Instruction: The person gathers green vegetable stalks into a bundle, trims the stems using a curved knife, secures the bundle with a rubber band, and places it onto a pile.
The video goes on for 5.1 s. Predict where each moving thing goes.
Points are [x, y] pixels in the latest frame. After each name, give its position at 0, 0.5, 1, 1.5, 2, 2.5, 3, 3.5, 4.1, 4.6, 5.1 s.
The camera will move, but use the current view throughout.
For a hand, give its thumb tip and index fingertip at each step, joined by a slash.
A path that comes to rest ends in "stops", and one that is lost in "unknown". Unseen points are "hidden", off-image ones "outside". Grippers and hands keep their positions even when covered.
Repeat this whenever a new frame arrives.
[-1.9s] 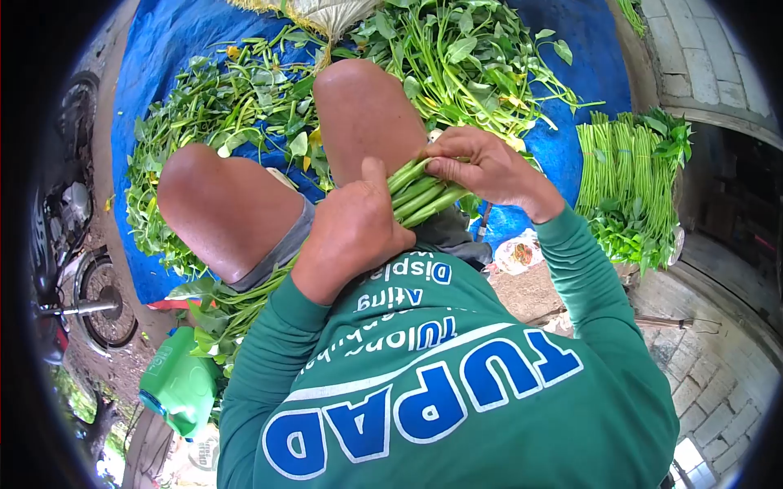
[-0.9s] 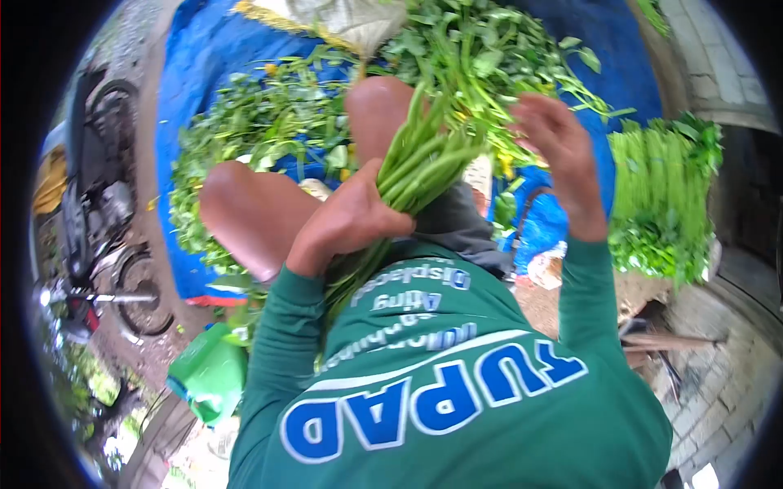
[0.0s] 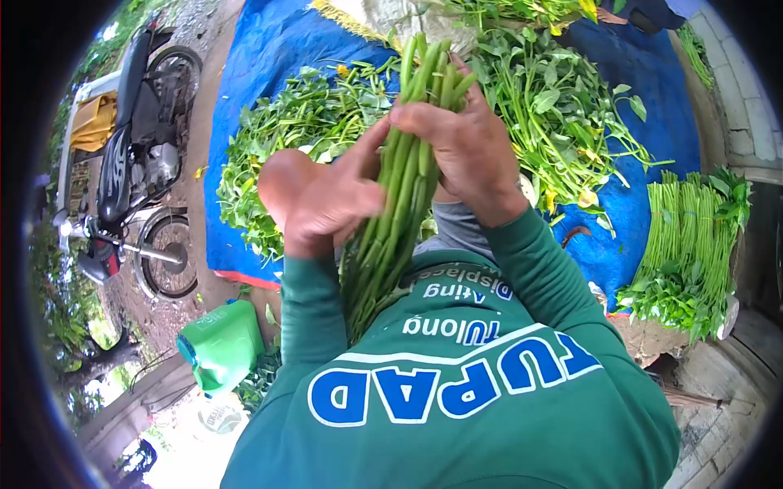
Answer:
bundle of green vegetable stalks: [398, 196] [369, 191] [143, 234] [107, 255] [272, 281] [302, 254] [289, 256] [294, 274] [395, 241] [348, 241] [325, 228]
curved knife: [568, 238] hidden hidden hidden [601, 273] [386, 145] [328, 160] [553, 191] [548, 254] hidden hidden
left hand: [425, 188]/[435, 131] [430, 174]/[420, 120] [66, 212]/[74, 193] unknown
right hand: [401, 108]/[413, 64] [350, 85]/[375, 50] [557, 200]/[564, 201] [566, 246]/[569, 250] [591, 274]/[593, 270] [448, 191]/[439, 168] [361, 166]/[351, 148] [537, 132]/[536, 122] [551, 228]/[562, 221] [477, 84]/[450, 65] [287, 147]/[279, 99]

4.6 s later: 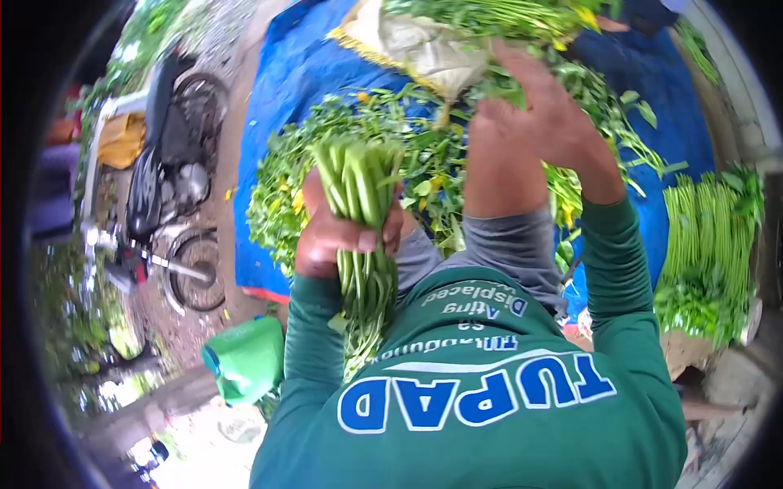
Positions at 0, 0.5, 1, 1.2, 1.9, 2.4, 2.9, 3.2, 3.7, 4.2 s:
bundle of green vegetable stalks: [365, 244] [345, 234] [331, 225] [314, 236] [370, 232] [167, 231] [150, 163] [132, 174] [314, 272] [320, 274]
left hand: [371, 243]/[399, 179] [335, 189]/[375, 165] [379, 204]/[278, 129] [343, 229]/[328, 184] [399, 225]/[400, 197] [93, 220]/[96, 204] unknown
right hand: [465, 101]/[446, 87] [312, 162]/[304, 123] [297, 130]/[305, 86] [267, 153]/[281, 112] [339, 139]/[363, 88] [565, 110]/[561, 104] [432, 65]/[422, 30] [203, 175]/[193, 138] [312, 180]/[267, 179] [320, 183]/[317, 175]

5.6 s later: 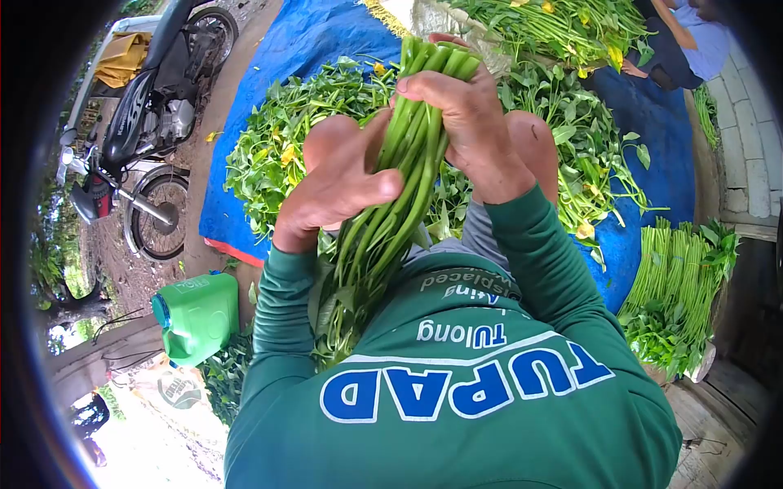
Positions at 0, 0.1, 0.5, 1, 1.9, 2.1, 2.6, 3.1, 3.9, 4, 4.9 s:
bundle of green vegetable stalks: [394, 196] [380, 212] [387, 192] [380, 182] [368, 179] [393, 184] [391, 179] [370, 167] [368, 170] [366, 172] [386, 159]
left hand: [413, 188]/[419, 107] [453, 191]/[405, 93] [414, 187]/[435, 152] [385, 162]/[424, 138] [373, 167]/[408, 132] [393, 182]/[431, 152] [409, 160]/[434, 137] [374, 137]/[407, 121] [373, 138]/[404, 116] [369, 138]/[402, 118] [430, 153]/[410, 96]
right hand: [404, 84]/[429, 41] [398, 78]/[426, 34] [382, 78]/[415, 34] [395, 79]/[401, 17] [383, 148]/[397, 144] [398, 95]/[402, 35] [377, 71]/[407, 21] [403, 103]/[413, 102] [405, 83]/[430, 63] [395, 79]/[421, 65] [377, 45]/outside

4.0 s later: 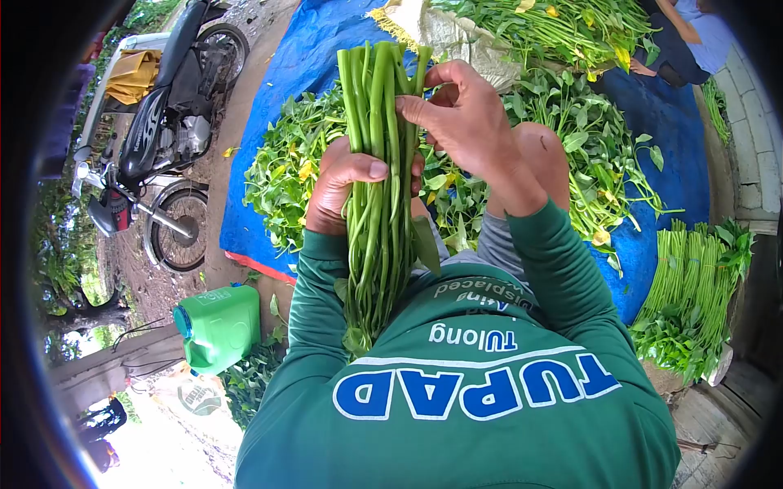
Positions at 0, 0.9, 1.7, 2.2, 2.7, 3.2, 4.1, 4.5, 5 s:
bundle of green vegetable stalks: [379, 196] [397, 185] [179, 174] [312, 262] [493, 234] [529, 247] [539, 245] [533, 220] [525, 228]
left hand: [380, 166]/[412, 141] [440, 176]/[418, 119] [118, 125]/[128, 98] [305, 231]/[334, 179] [504, 235]/[505, 212] [527, 266]/[528, 252] [534, 273]/[549, 256] [534, 270]/[541, 187] [514, 154]/[548, 188]
right hand: [402, 104]/[428, 87] [382, 75]/[418, 20] [498, 48]/[476, 30] [628, 255]/[624, 251] [582, 345]/[582, 345] [575, 328]/[574, 333] [553, 241]/[546, 192] [527, 216]/[525, 186] [532, 223]/[527, 181]

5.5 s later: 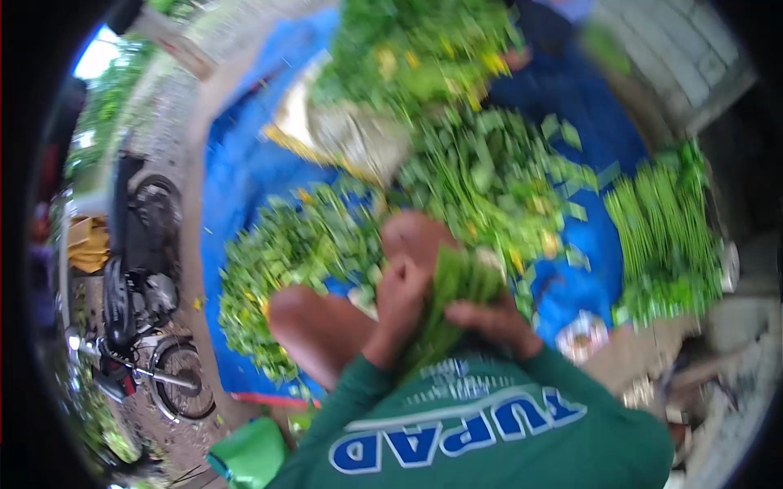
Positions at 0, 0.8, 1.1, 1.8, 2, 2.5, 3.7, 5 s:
bundle of green vegetable stalks: [440, 320] [446, 321] [448, 285] [426, 334] [419, 336] [422, 333] [210, 386] [126, 261]
orange rubber band: hidden [444, 320] [416, 350] [426, 324] [433, 321] [440, 313] hidden [54, 220]
left hand: [419, 268]/[415, 282] [428, 280]/[418, 311] [428, 315]/[429, 302] [420, 328]/[415, 286] [440, 348]/[422, 314] [441, 341]/[423, 309] [143, 311]/[169, 267] unknown
right hand: [451, 311]/[446, 281] [508, 381]/[487, 376] [421, 362]/[396, 358] [436, 311]/[413, 305] [498, 272]/[491, 262] [484, 278]/[478, 265] unknown

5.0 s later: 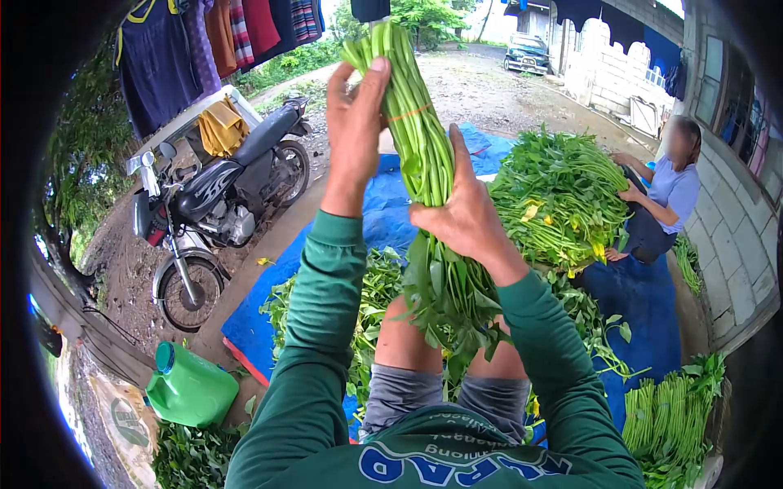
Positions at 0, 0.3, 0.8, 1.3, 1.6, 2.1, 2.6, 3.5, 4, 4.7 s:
bundle of green vegetable stalks: [428, 183] [423, 183] [406, 187] [429, 176] [347, 200] [460, 347] [476, 358] [587, 230] [668, 356] hidden
orange rubber band: [410, 114] [402, 129] hidden hidden hidden hidden hidden [590, 195] [673, 333] hidden
left hand: [376, 62]/[361, 61] [352, 63]/[337, 62] [400, 114]/[409, 115] [464, 120]/[447, 107] [373, 153]/[369, 136] [470, 358]/[473, 351] [473, 358]/[478, 331] [589, 201]/[582, 161] [685, 361]/[694, 320] [546, 287]/[540, 282]
right hand: [419, 209]/[461, 133] [424, 217]/[460, 136] [404, 214]/[465, 130] [411, 205]/[446, 127] [458, 218]/[459, 188] [478, 321]/[504, 287] [498, 319]/[511, 290] [600, 287]/[618, 248] [632, 390]/[675, 371] unknown

